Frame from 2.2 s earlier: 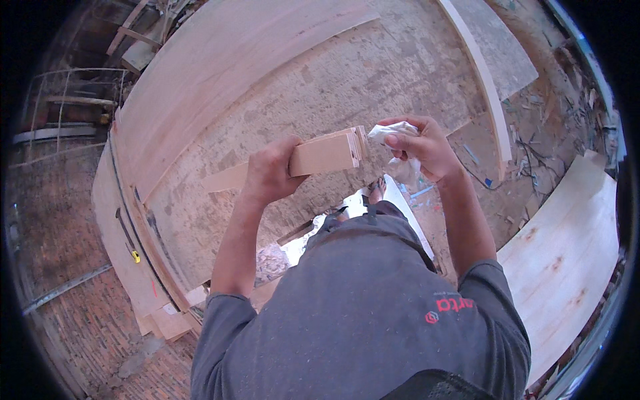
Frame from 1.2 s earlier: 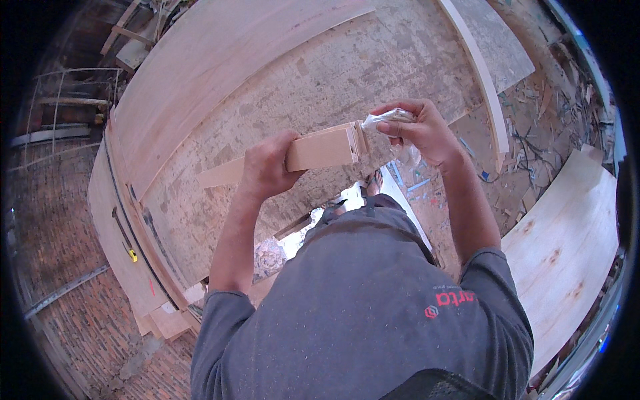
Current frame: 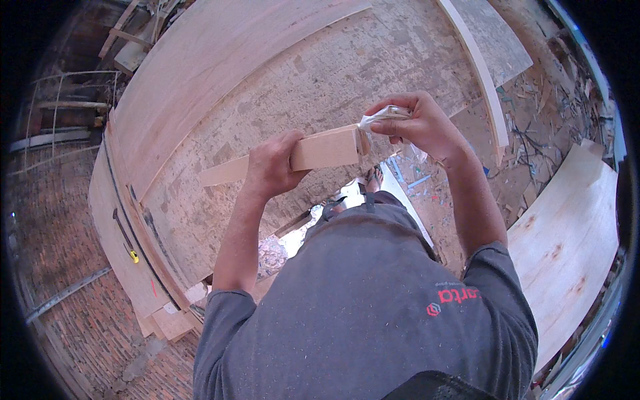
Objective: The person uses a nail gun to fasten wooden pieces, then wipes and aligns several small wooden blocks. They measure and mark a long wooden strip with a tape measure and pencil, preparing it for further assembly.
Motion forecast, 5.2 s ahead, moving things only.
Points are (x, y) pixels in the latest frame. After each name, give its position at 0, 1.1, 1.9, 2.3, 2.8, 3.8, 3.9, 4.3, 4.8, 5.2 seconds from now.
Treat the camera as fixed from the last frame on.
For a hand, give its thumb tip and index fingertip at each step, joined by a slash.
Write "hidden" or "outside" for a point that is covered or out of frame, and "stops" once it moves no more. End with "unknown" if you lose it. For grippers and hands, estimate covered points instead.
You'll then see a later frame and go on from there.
bundle of short wooden slats: (305, 155) (310, 156) (312, 138) (218, 121) (291, 140) (331, 120) (331, 120) (316, 130) (306, 118) (280, 123)
white plastic glue bag: (390, 116) (392, 122) (395, 131) (458, 124) (468, 129) (471, 133) (466, 131) (448, 141) (417, 115) (383, 90)
left hand: (310, 163)/(303, 140) (314, 164)/(307, 140) (307, 153)/(292, 123) (182, 80)/(178, 80) (228, 128)/(233, 129) (320, 152)/(295, 114) (334, 156)/(325, 116) (317, 147)/(322, 128) (286, 148)/(275, 116) (272, 156)/(257, 127)
right hand: (373, 128)/(369, 117) (375, 135)/(373, 123) (389, 138)/(381, 125) (449, 117)/(445, 110) (468, 124)/(464, 120) (469, 122)/(463, 118) (463, 123)/(457, 118) (444, 142)/(439, 133) (408, 119)/(398, 108) (366, 99)/(358, 84)

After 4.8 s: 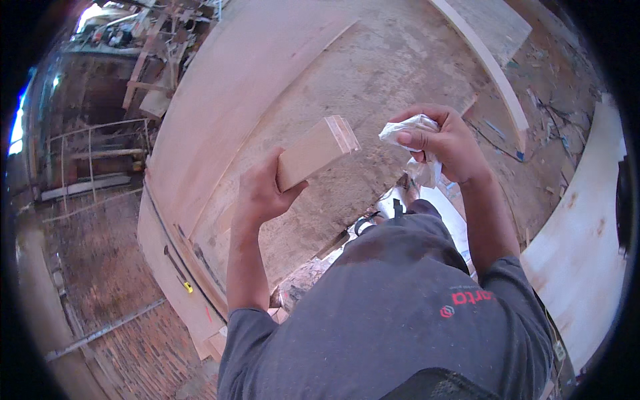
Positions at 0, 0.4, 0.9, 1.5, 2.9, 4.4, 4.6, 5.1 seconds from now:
bundle of short wooden slats: (295, 168) (271, 182) (278, 179) (288, 174) (282, 176) (408, 94) (425, 58) (413, 38)
white plastic glue bag: (411, 130) (369, 117) (366, 116) (380, 112) (388, 125) (331, 148) stops
left hand: (304, 182)/(289, 155) (291, 193)/(273, 170) (295, 191)/(278, 169) (301, 188)/(284, 166) (291, 195)/(273, 171) (381, 171)/(384, 140) (381, 185)/(373, 155) (421, 180)/(402, 155)
right hand: (400, 138)/(393, 127) (350, 133)/(345, 117) (346, 136)/(342, 121) (362, 134)/(359, 117) (376, 123)/(373, 121) (423, 167)/(431, 145) (438, 117)/(456, 106) (448, 99)/(456, 72)

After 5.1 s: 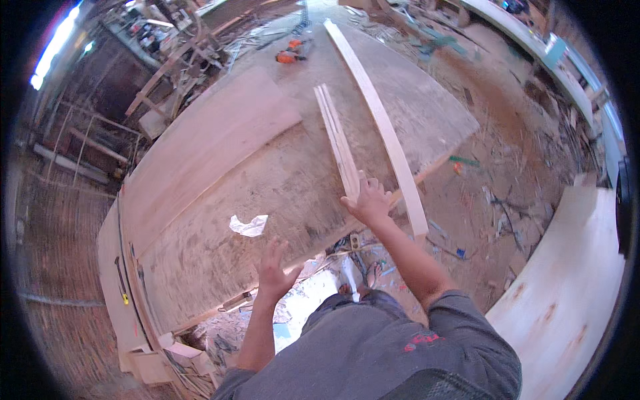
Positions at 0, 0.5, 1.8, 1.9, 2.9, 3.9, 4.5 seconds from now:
long wooden strip: (378, 112) (378, 112) (362, 111) (365, 110) (378, 99) (381, 110) (381, 110)
left hand: (299, 266)/(286, 245) (371, 215)/(363, 208) (387, 136)/(370, 137) (393, 134)/(375, 134) (411, 114)/(404, 115) (423, 79)/(417, 89) (420, 72)/(424, 78)
right hand: (349, 202)/(364, 178) (444, 331)/(447, 332) (522, 189)/(522, 192) (522, 185)/(522, 188) (488, 113)/(486, 115) (351, 41)/(343, 41) (347, 64)/(333, 65)

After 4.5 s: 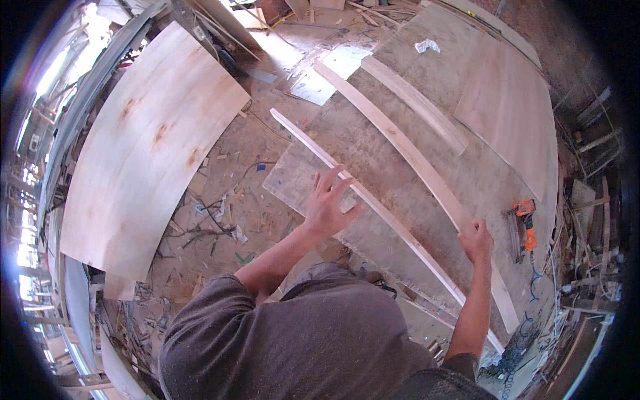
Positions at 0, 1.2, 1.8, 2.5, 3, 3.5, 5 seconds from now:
long wooden strip: (385, 213) (385, 213) (385, 213) (385, 213) (385, 213) (385, 213) (414, 246)
long wooden strip: (425, 172) (494, 214) (461, 236) (456, 249) stops
orange pneumatic nail gun: (524, 227) (524, 227) (524, 227) (524, 227) (511, 221) (581, 249) (415, 399)
left hand: (359, 207)/(352, 181) (459, 224)/(464, 210) (410, 181)/(414, 172) (416, 194)/(427, 166) (448, 231)/(460, 206) (446, 233)/(461, 210) (362, 198)/(367, 190)
right hand: (460, 236)/(474, 223) (568, 228)/(563, 220) (466, 233)/(460, 235) (513, 250)/(514, 248) (512, 225)/(519, 220) (573, 266)/(583, 261) (404, 395)/outside

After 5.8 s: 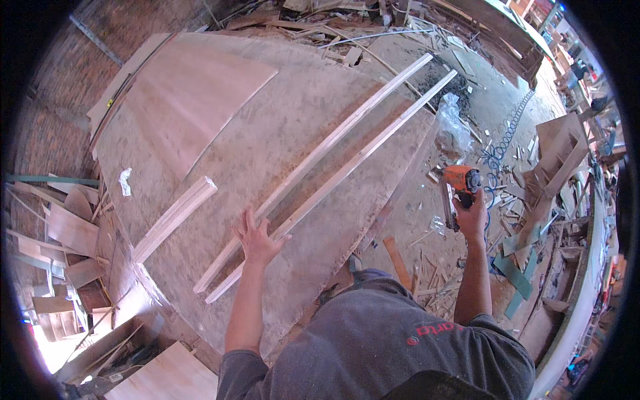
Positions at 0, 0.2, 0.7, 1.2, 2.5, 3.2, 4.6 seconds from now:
long wooden strip: (335, 180) (335, 179) (311, 189) (301, 209) (292, 228) (248, 274) (275, 237)
long wooden strip: (315, 156) (315, 161) (304, 182) (300, 200) (296, 223) (260, 244) (276, 226)
orange pneumatic nail gun: (459, 188) (454, 184) (435, 184) (423, 185) (282, 97) stops
left hand: (284, 237)/(267, 226) (281, 238)/(267, 228) (257, 264)/(245, 261) (249, 285)/(232, 274) (266, 272)/(249, 261) (200, 328)/(193, 337) (200, 330)/(198, 332)
right hand: (455, 201)/(469, 190) (451, 198)/(464, 187) (435, 199)/(449, 186) (436, 203)/(440, 178) (302, 99)/(283, 90) (303, 214)/(284, 197) (285, 233)/(277, 207)

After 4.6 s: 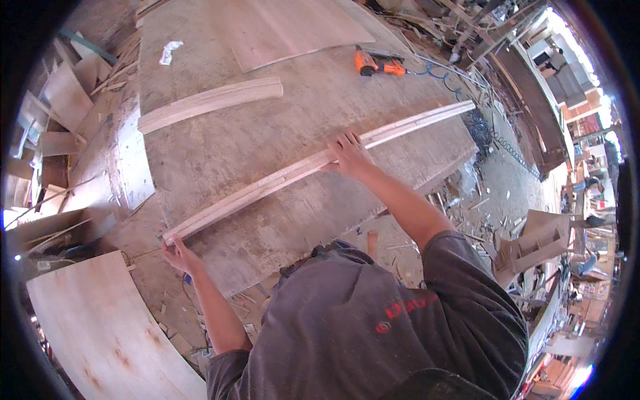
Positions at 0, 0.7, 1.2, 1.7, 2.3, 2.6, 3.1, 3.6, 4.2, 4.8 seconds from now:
long wooden strip: (320, 165) (300, 172) (290, 164) (290, 164) (290, 164) (290, 164) (290, 164) hidden hidden hidden
long wooden strip: (318, 158) (298, 164) (290, 157) (290, 157) (290, 157) (290, 157) (290, 157) hidden hidden hidden
red pencil: hidden hidden hidden hidden outside outside outside outside (187, 1) (156, 24)
left hand: (173, 235)/(166, 237) (184, 284)/(178, 289) (279, 353)/(280, 354) (205, 341)/(206, 342) (146, 297)/(149, 297) (115, 250)/(118, 253) (88, 166)/(90, 170) (96, 128)/(99, 132) (90, 92)/(90, 97) (104, 91)/(105, 96)
right hand: (324, 168)/(329, 142) (331, 167)/(335, 141) (258, 210)/(253, 186) (179, 201)/(178, 186) (91, 239)/(92, 234) (162, 160)/(165, 156) (157, 171)/(162, 172) (129, 50)/(131, 49) (170, 2)/outside (160, 4)/(163, 3)

